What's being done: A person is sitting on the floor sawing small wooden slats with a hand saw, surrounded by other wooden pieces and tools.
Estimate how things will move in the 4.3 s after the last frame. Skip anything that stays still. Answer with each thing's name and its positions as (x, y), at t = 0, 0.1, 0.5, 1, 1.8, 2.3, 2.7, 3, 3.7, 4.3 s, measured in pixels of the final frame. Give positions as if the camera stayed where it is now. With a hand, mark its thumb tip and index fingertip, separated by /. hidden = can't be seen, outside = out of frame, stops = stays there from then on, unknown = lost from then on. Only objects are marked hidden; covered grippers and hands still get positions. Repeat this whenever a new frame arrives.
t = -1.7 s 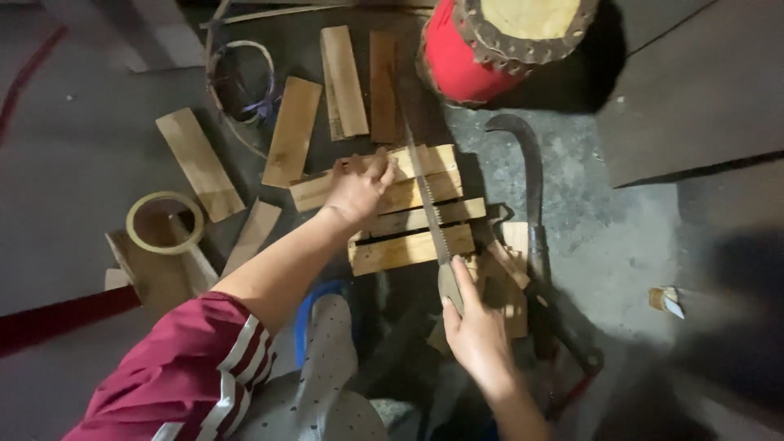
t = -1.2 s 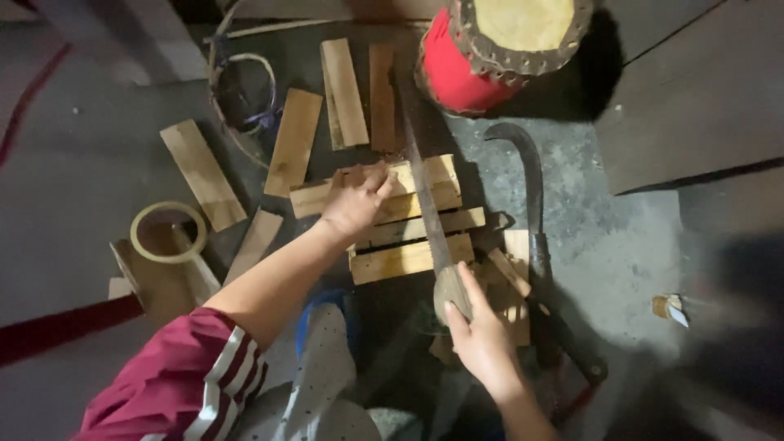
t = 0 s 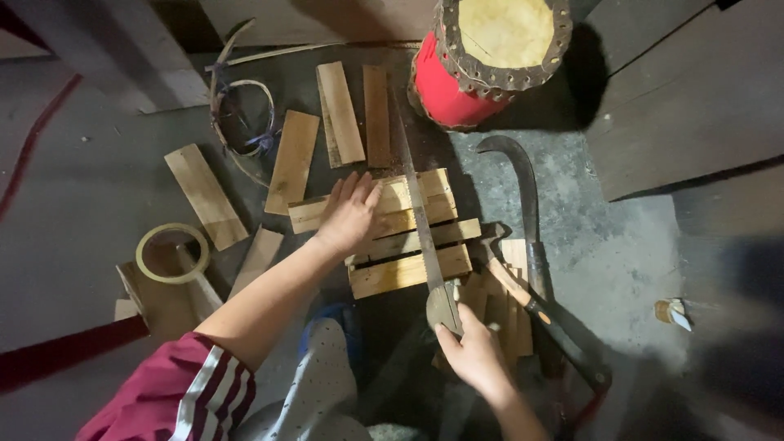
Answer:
hand saw with wooden handle: (424, 233) (426, 234) (433, 222) (422, 249) (416, 222) (421, 242) (419, 241) (410, 206) (415, 219) (410, 210)
left hand: (384, 224)/(376, 182) (383, 222)/(376, 182) (380, 228)/(378, 185) (370, 219)/(385, 190) (380, 226)/(383, 200) stops
right hand: (442, 332)/(450, 307) (444, 333)/(451, 308) (461, 327)/(473, 291) (449, 341)/(451, 300) (437, 310)/(438, 270) (436, 321)/(440, 281) (437, 324)/(443, 283) (430, 295)/(435, 252) (430, 304)/(438, 263) (425, 296)/(432, 259)

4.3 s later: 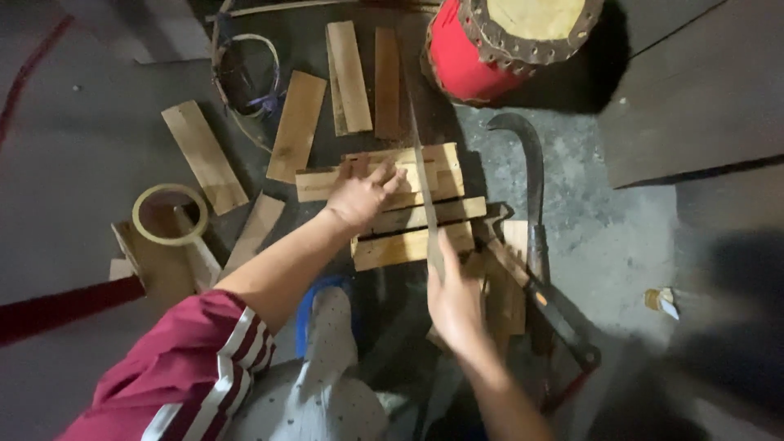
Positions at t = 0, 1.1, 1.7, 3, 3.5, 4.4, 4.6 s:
hand saw with wooden handle: (425, 189) (433, 223) (444, 221) (430, 198) (434, 218) (488, 197) (486, 199)
light wooden slat: (366, 180) (363, 178) (364, 178) (360, 172) (360, 176) (374, 184) (389, 198)
left hand: (392, 199)/(401, 175) (380, 193)/(399, 166) (384, 190)/(398, 166) (385, 198)/(396, 162) (378, 196)/(389, 156) (382, 194)/(375, 186) (389, 202)/(395, 186)
right hand: (435, 277)/(444, 240) (446, 311)/(458, 269) (466, 314)/(475, 276) (445, 279)/(451, 239) (454, 304)/(462, 261) (511, 324)/(526, 282) (516, 327)/(527, 284)

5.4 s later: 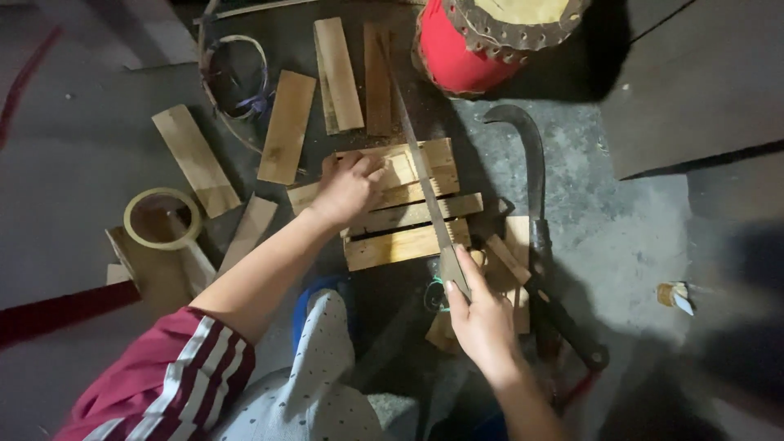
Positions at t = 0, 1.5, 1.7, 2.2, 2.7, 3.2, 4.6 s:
hand saw with wooden handle: (432, 203) (416, 193) (428, 233) (424, 207) (415, 182) (414, 184) (418, 176)
left hand: (380, 194)/(383, 168) (379, 193)/(390, 163) (383, 192)/(391, 159) (377, 187)/(396, 162) stops
right hand: (453, 291)/(460, 252) (435, 286)/(445, 245) (445, 313)/(454, 272) (436, 288)/(445, 249) (427, 267)/(436, 231) (428, 265)/(440, 225) (430, 264)/(441, 225)

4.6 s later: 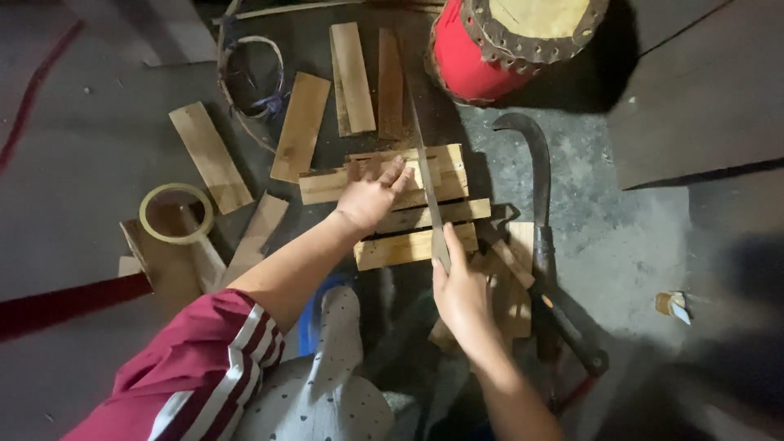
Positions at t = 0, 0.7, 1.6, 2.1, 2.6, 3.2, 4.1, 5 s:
hand saw with wooden handle: (428, 186) (435, 227) (460, 224) (448, 211) (431, 216) stops
left hand: (387, 194)/(410, 172) (392, 200)/(408, 171) (391, 203)/(403, 169) (389, 184)/(390, 173) (382, 188)/(387, 175) (384, 190)/(386, 177) (385, 196)/(394, 166) (386, 197)/(395, 163)
right hand: (438, 272)/(448, 234) (448, 321)/(462, 279) (504, 333)/(507, 288) (477, 323)/(487, 282) (451, 313)/(461, 271) (457, 317)/(467, 274) (447, 293)/(456, 256) (443, 299)/(456, 262)

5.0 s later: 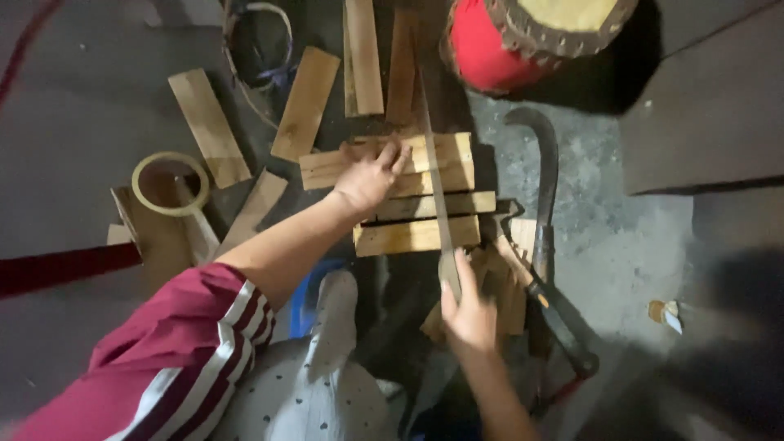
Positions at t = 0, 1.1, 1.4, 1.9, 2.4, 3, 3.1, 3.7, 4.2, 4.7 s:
hand saw with wooden handle: (440, 206) (437, 200) (437, 172) (437, 184) (438, 211) (442, 225) (439, 197) (438, 184) (448, 212) (459, 204)
right hand: (443, 290)/(458, 254) (444, 283)/(458, 244) (442, 252)/(456, 212) (441, 271)/(455, 229) (439, 287)/(454, 251) (443, 314)/(460, 277) (440, 284)/(455, 247) (441, 272)/(459, 232) (466, 313)/(478, 271) (475, 303)/(488, 264)

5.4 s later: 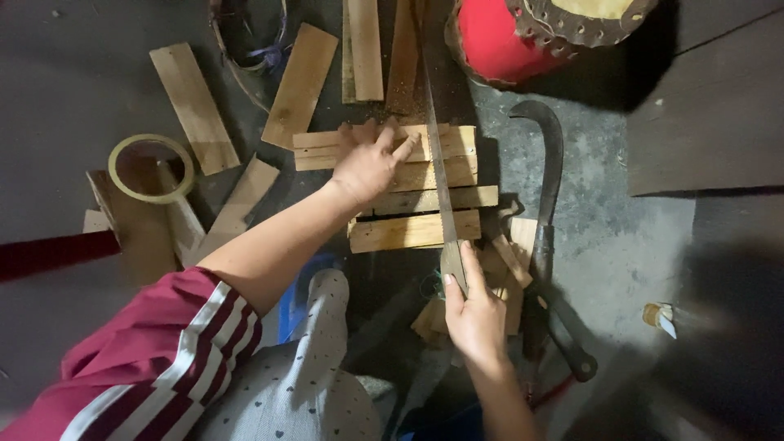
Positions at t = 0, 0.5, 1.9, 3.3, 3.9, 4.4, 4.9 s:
hand saw with wooden handle: (443, 194) (445, 203) (441, 171) (444, 211) (439, 191) (438, 167) (442, 181)
right hand: (451, 283)/(468, 245) (444, 293)/(460, 253) (441, 256)/(456, 218) (458, 307)/(473, 265) (444, 271)/(459, 231) (439, 254)/(455, 215) (440, 268)/(459, 227)

